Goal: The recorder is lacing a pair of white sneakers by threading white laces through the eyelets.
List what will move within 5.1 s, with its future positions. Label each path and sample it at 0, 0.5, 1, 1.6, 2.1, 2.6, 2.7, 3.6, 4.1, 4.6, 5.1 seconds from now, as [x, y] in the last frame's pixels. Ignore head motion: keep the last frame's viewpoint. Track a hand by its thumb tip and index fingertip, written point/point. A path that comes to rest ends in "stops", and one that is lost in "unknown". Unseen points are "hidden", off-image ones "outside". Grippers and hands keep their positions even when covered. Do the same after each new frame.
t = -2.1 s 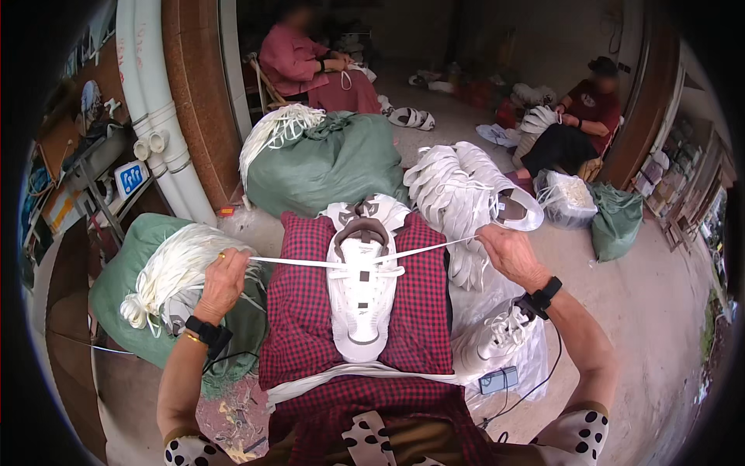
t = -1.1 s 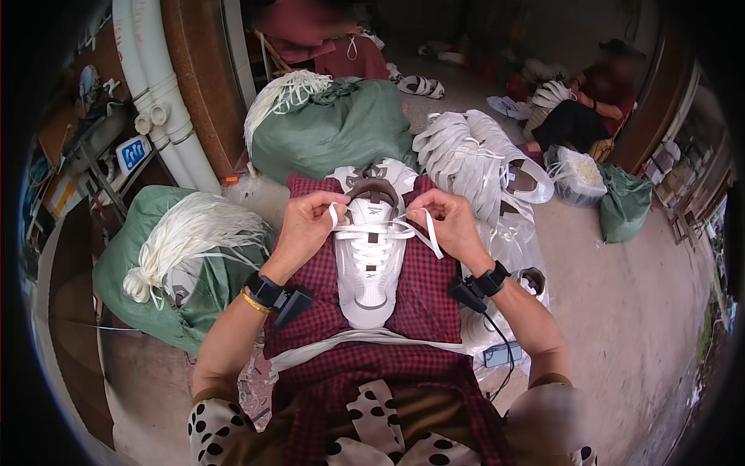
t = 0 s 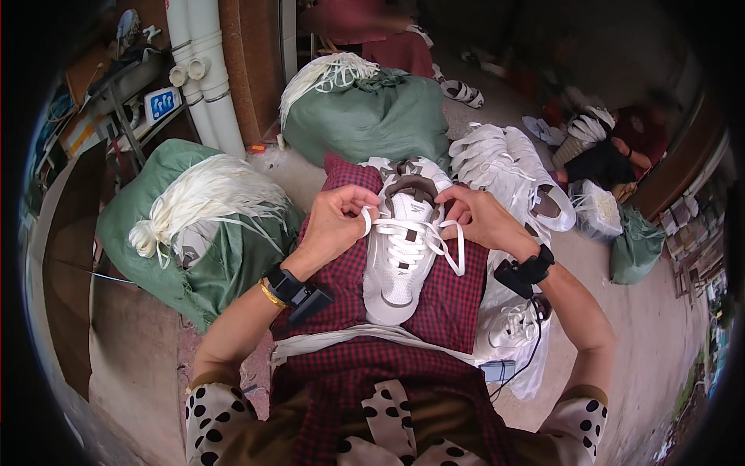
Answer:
white sneaker with brown lining: [402, 250] [398, 254] [400, 256] [400, 256] [397, 255] [403, 256] [403, 256] [392, 262] [403, 258] [395, 258] [394, 256]
white shoelace: [406, 232] [401, 239] [404, 244] [402, 244] [397, 244] [399, 238] [401, 239] [389, 245] [401, 245] [366, 243] [359, 247]
left hand: [379, 212]/[378, 203] [379, 211]/[383, 196] [385, 209]/[387, 193] [390, 208]/[388, 193] [375, 212]/[370, 204] [380, 207]/[372, 199] [382, 207]/[374, 199] [370, 216]/[366, 213] [379, 212]/[374, 201] [355, 217]/[349, 205] [348, 219]/[345, 210]
right hand: [447, 225]/[446, 208] [403, 215]/[390, 198] [401, 219]/[391, 196] [400, 219]/[394, 195] [398, 220]/[390, 198] [399, 220]/[393, 192] [396, 221]/[391, 192] [385, 222]/[381, 192] [394, 219]/[392, 183] [376, 224]/[371, 180] [370, 222]/[368, 171]

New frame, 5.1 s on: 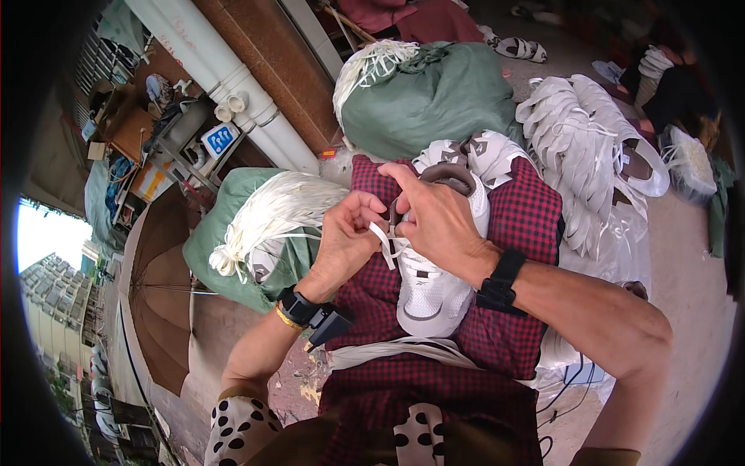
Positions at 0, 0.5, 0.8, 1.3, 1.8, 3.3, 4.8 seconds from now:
white shoelace: [402, 253] [415, 248] [412, 246] [413, 246] [414, 253] [425, 255] [427, 254]
left hand: [387, 223]/[381, 215] [376, 228]/[381, 220] [381, 227]/[379, 213] [381, 225]/[379, 209] [381, 233]/[377, 218] [390, 236]/[385, 220] [387, 233]/[385, 235]
right hand: [407, 224]/[390, 170] [413, 194]/[392, 176] [406, 199]/[387, 182] [403, 206]/[394, 200] [394, 216]/[396, 211] [399, 218]/[401, 214] [404, 218]/[403, 214]

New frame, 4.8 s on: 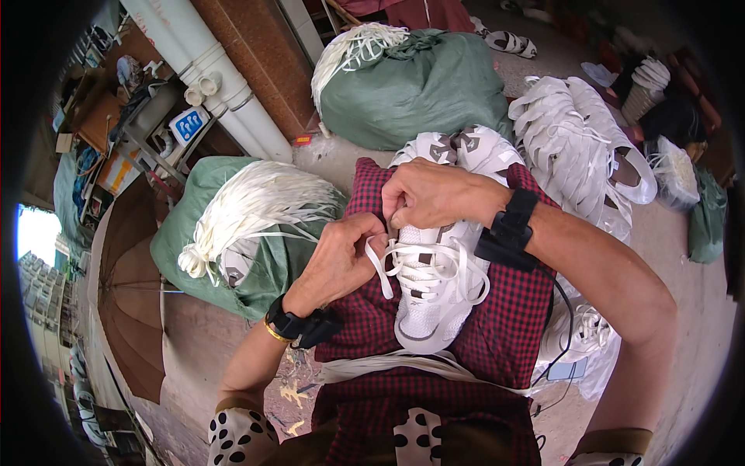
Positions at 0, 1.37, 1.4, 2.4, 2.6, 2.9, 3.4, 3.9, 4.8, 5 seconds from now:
left hand: [380, 239]/[376, 240] [396, 229]/[389, 231] [394, 228]/[390, 234] [390, 227]/[384, 239] [394, 233]/[385, 231] [392, 224]/[386, 235] [385, 235]/[380, 239] [397, 217]/[393, 231] [383, 224]/[383, 239] [385, 229]/[386, 239]
right hand: [399, 223]/[396, 217] [405, 217]/[397, 212] [406, 217]/[397, 211] [409, 219]/[397, 217] [413, 217]/[406, 215] [409, 218]/[405, 214] [409, 218]/[403, 215] [410, 218]/[402, 213] [405, 213]/[392, 206] [412, 214]/[399, 206]

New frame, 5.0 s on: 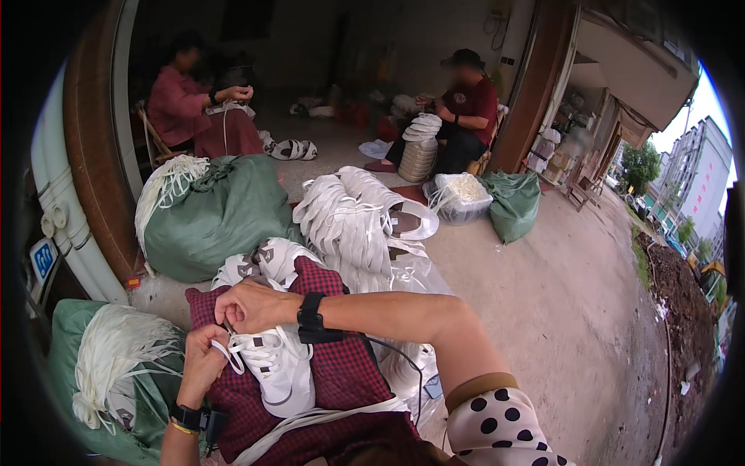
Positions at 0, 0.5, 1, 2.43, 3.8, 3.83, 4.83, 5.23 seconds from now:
left hand: [224, 343]/[228, 350] [231, 335]/[232, 342] [243, 340]/[242, 346] [228, 340]/[232, 346] stops

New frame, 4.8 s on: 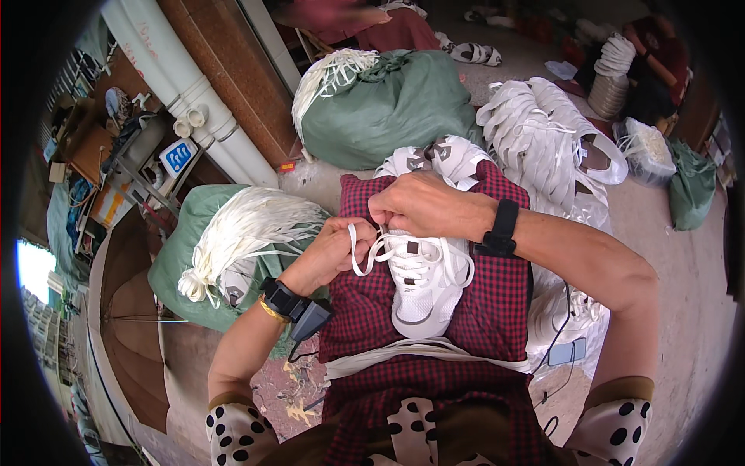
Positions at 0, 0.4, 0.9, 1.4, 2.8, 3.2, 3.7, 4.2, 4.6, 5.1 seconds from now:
left hand: [374, 229]/[372, 243] [375, 228]/[374, 243] [370, 237]/[366, 233] [372, 240]/[369, 248] [381, 236]/[383, 217] [377, 239]/[383, 230] [382, 244]/[381, 233] [374, 251]/[371, 242] [375, 245]/[373, 229] [382, 247]/[377, 242]
right hand: [394, 220]/[390, 216] [391, 220]/[380, 218] [383, 223]/[378, 221] [379, 220]/[373, 216] [408, 218]/[379, 199] [404, 226]/[383, 196] [405, 236]/[385, 206] [399, 222]/[380, 198] [398, 222]/[379, 200] [401, 228]/[382, 210]

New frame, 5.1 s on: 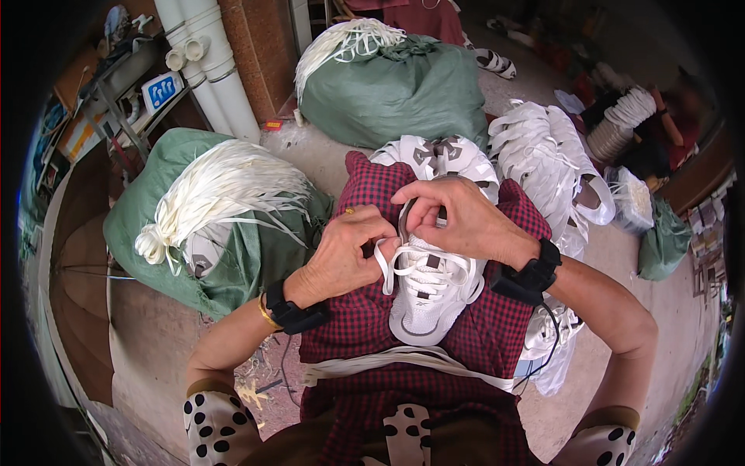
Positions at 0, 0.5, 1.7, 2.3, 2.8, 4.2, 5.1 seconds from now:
white sneaker with brown lining: [433, 274] [433, 273] [439, 276] [404, 241] [387, 224] [559, 384] [524, 385]
white shoelace: [424, 268] [423, 266] [422, 262] [390, 213] [371, 204] [556, 386] [530, 381]
left hand: [395, 245]/[390, 238] [393, 246]/[390, 253] [388, 230]/[381, 232] [358, 196]/[372, 190] [344, 182]/[358, 174] [564, 334]/[590, 341] [549, 355]/[558, 360]
right hand: [423, 230]/[405, 206] [420, 232]/[404, 210] [461, 215]/[451, 190] [504, 446]/[498, 448] [509, 433]/[504, 434] [474, 454]/[464, 454] [537, 449]/[526, 457]

